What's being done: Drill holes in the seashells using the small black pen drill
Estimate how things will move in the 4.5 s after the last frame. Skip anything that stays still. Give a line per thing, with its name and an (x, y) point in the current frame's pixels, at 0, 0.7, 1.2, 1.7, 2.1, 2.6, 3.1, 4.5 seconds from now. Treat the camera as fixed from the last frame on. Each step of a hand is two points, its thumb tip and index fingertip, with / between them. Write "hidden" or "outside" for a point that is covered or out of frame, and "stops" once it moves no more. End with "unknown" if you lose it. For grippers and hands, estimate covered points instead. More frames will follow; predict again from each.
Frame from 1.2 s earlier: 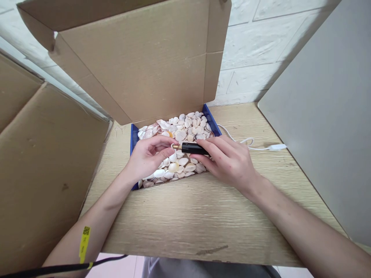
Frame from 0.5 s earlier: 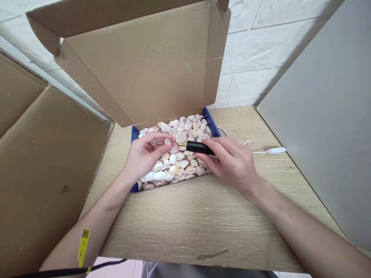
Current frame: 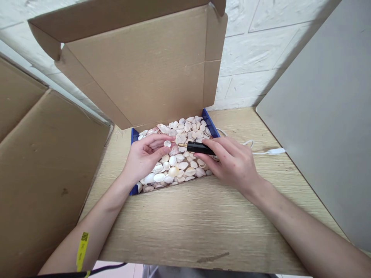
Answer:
small black pen drill: (199, 148) (198, 147) (201, 144) (201, 146) (201, 146) (202, 149) (202, 149) (195, 156)
small white seashell: (168, 144) (173, 151) (169, 146) (170, 145) (172, 149) (173, 150) (174, 154) (175, 156)
left hand: (174, 148)/(174, 140) (178, 155)/(178, 147) (174, 149)/(175, 141) (174, 148)/(175, 138) (176, 152)/(178, 144) (177, 152)/(179, 146) (179, 157)/(181, 152) (179, 161)/(183, 152)
right hand: (198, 156)/(203, 144) (201, 152)/(202, 142) (204, 150)/(204, 140) (203, 152)/(204, 140) (204, 150)/(203, 141) (199, 156)/(200, 140) (203, 152)/(204, 144) (195, 163)/(198, 150)

